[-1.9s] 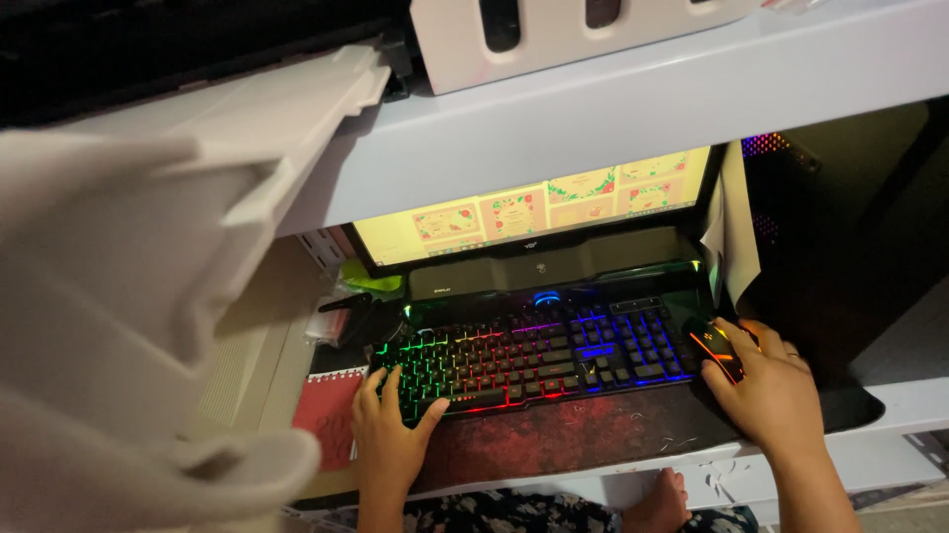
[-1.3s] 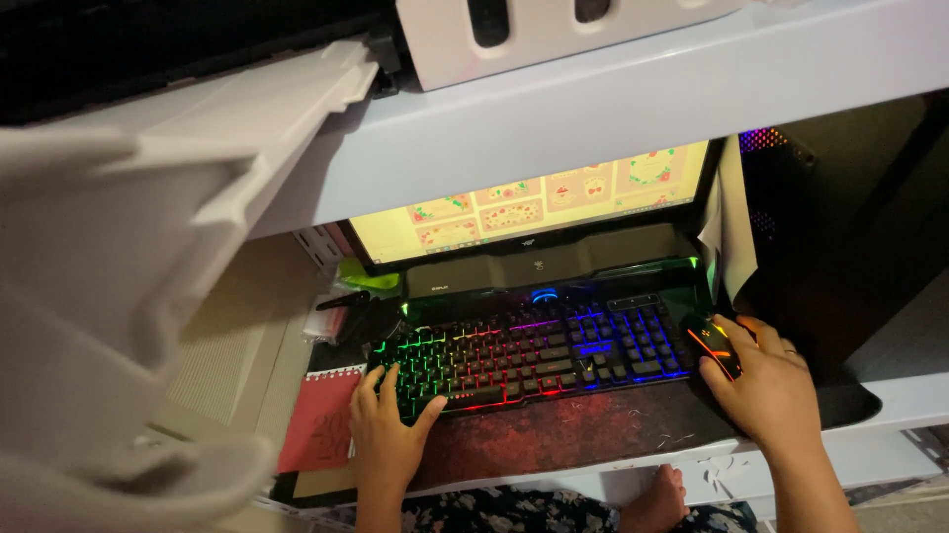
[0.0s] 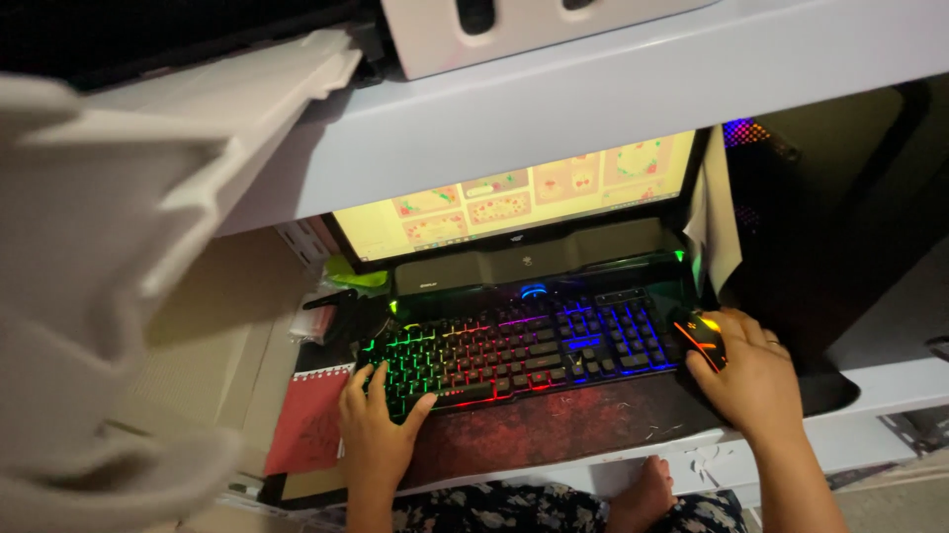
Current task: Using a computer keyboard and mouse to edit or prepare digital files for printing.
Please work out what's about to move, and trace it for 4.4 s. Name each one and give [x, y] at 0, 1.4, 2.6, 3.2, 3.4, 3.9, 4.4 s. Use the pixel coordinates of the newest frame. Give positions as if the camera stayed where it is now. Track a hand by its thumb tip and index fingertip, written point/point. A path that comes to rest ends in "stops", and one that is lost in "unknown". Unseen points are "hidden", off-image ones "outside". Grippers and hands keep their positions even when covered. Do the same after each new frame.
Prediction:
left hand: [431, 399]/[383, 368] [430, 398]/[382, 366] [434, 404]/[384, 380] [433, 404]/[384, 386] [431, 405]/[386, 381] [427, 405]/[382, 382] [431, 403]/[392, 385]
right hand: [697, 358]/[711, 317] [693, 357]/[712, 316] [691, 363]/[693, 324] stops

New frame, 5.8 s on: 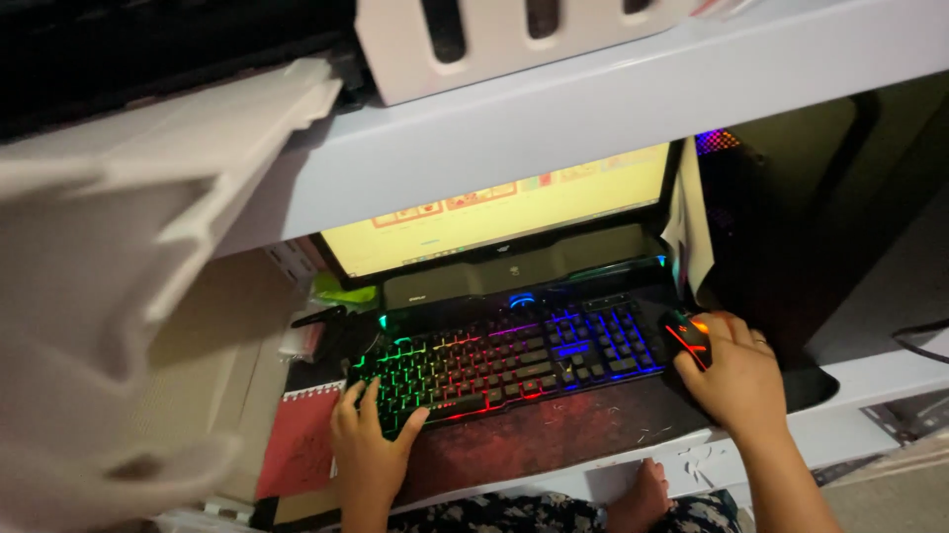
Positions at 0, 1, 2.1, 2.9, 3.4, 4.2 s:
right hand: [687, 355]/[703, 321] [679, 362]/[684, 322] [676, 359]/[679, 323] [679, 361]/[685, 316] [689, 356]/[702, 319] [686, 354]/[698, 312]

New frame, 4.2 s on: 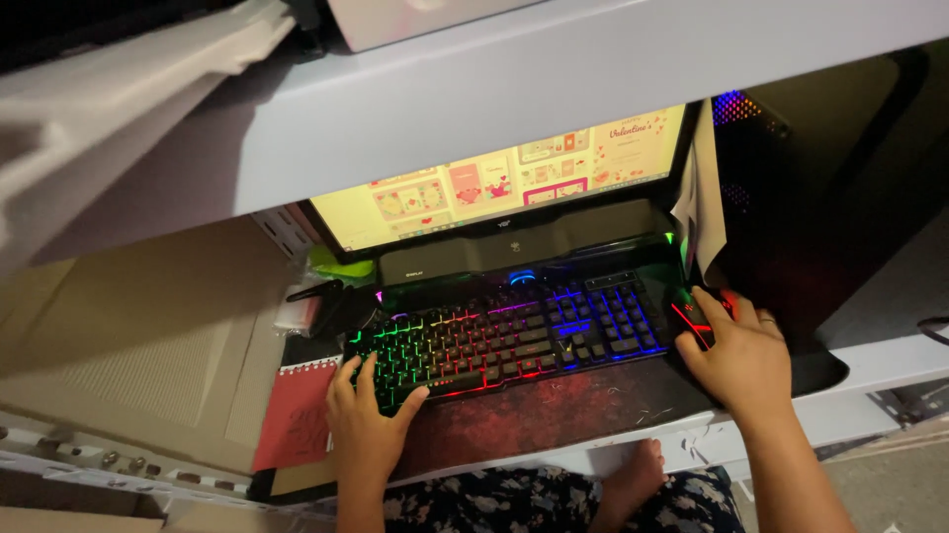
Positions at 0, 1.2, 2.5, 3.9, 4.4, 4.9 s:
right hand: [688, 331]/[703, 289] [690, 335]/[705, 291] [690, 334]/[706, 296] [687, 334]/[705, 293] [680, 338]/[683, 299] [682, 339]/[688, 297]

